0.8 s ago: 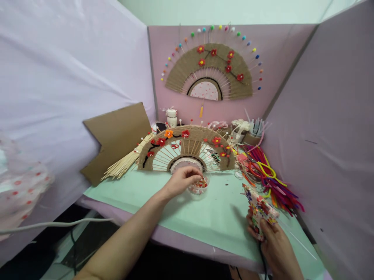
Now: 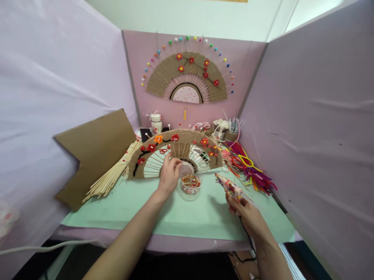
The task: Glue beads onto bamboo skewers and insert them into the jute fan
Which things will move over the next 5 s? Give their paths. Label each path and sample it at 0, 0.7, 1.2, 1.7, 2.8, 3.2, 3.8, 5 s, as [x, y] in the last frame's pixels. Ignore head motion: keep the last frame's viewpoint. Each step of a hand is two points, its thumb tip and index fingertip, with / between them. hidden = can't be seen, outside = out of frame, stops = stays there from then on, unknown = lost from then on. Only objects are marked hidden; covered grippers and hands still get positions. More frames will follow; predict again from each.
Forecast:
colorful patterned hot glue gun: [231, 190] [251, 196] [253, 200] stops
clear plastic tub of beads: [190, 185] [190, 185] [191, 184] [183, 207] stops
left hand: [179, 163]/[181, 164] [179, 157]/[181, 158] [179, 157]/[181, 159] [179, 157]/[181, 159] [178, 155]/[181, 158] [178, 155]/[181, 156] [176, 154]/[177, 156] [169, 166]/[167, 165]
right hand: [228, 194]/[228, 200] [253, 202]/[257, 193] [202, 174]/[202, 173] [194, 191]/[194, 188] [183, 137]/[182, 137] [183, 137]/[188, 138] [184, 138]/[192, 139] [256, 210]/[257, 199]

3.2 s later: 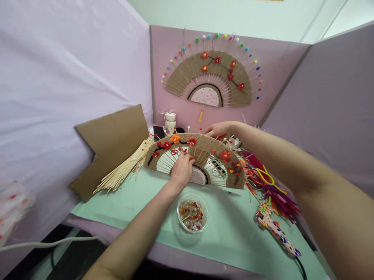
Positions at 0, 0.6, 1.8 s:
left hand: [192, 160]/[194, 161] [190, 158]/[190, 160] [182, 171]/[179, 170]
right hand: [199, 141]/[203, 142] [201, 142]/[209, 144] [276, 238]/[277, 224]

